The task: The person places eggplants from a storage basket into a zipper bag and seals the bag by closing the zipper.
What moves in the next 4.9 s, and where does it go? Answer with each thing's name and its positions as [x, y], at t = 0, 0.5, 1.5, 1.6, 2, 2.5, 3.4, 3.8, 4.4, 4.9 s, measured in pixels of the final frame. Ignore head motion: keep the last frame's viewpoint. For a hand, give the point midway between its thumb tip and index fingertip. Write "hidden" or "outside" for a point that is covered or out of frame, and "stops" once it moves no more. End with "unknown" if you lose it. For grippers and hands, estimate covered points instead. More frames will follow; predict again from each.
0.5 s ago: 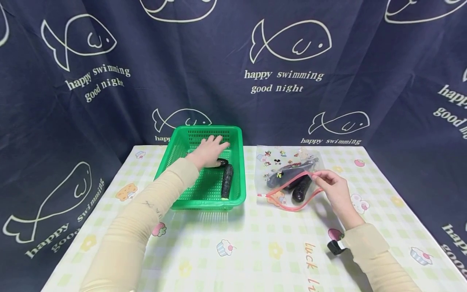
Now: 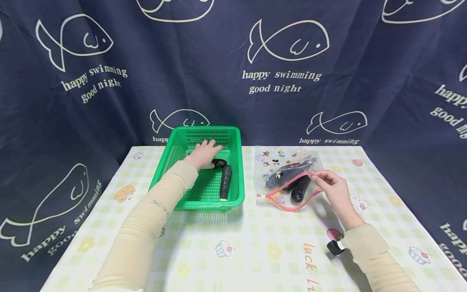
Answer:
glossy dark purple eggplant: [210, 163] [210, 163] [209, 164] [209, 164] [209, 165] [206, 165] [208, 161] [211, 159] [218, 157] [226, 157]
left hand: [224, 157] [219, 159] [217, 167] [217, 167] [217, 167] [216, 167] [217, 161] [220, 158] [228, 155] [236, 156]

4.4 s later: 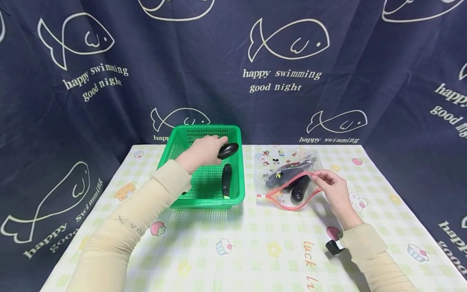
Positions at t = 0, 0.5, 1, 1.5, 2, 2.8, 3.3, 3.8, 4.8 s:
glossy dark purple eggplant: [220, 153] [228, 154] [240, 156] [255, 162] [269, 169] [283, 181] [288, 191] [293, 197] [295, 201]
left hand: [229, 153] [237, 155] [248, 156] [262, 162] [274, 169] [289, 182] [293, 192] [299, 199] [302, 203]

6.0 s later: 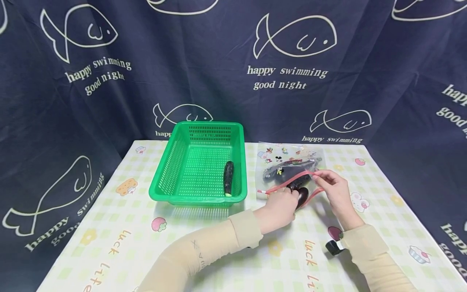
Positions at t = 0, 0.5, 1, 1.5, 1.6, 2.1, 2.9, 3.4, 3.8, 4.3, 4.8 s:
glossy dark purple eggplant: [295, 202] [293, 203] [293, 204] [294, 203] [294, 202] [296, 200] [299, 194] stops
left hand: [299, 208] [288, 211] [285, 211] [287, 211] [288, 210] [293, 207] [298, 201] [300, 200] [298, 201] [291, 205] [290, 205]

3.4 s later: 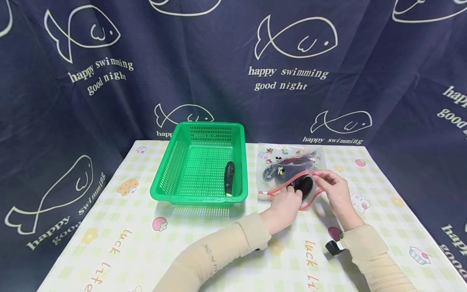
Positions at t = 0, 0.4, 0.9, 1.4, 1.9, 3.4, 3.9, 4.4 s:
left hand: [301, 200] [298, 201] [291, 206] [290, 206] [296, 203] [305, 196] stops

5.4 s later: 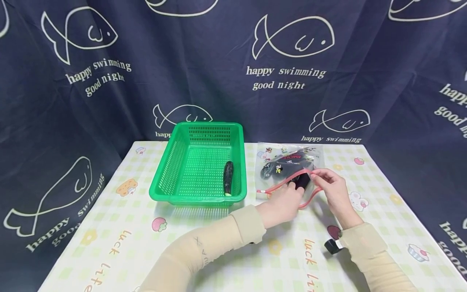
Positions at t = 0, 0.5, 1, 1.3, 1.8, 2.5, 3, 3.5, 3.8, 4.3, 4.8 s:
left hand: [302, 200] [297, 197] [297, 187] [290, 177] [271, 162] [245, 152] [237, 161] [236, 168] [235, 169] [235, 170] [231, 167]

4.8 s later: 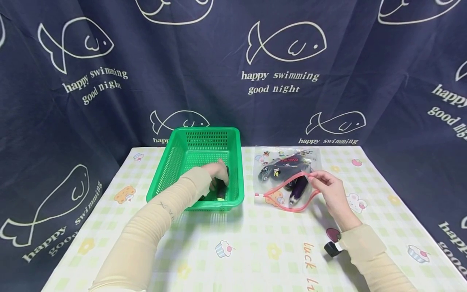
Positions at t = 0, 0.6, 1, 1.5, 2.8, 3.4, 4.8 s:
matte dark eggplant with green stem: [223, 183] [223, 182] [222, 181] [218, 181] [217, 171] [223, 169] [251, 176]
left hand: [229, 171] [228, 171] [229, 172] [228, 172] [231, 163] [237, 159] [269, 164]

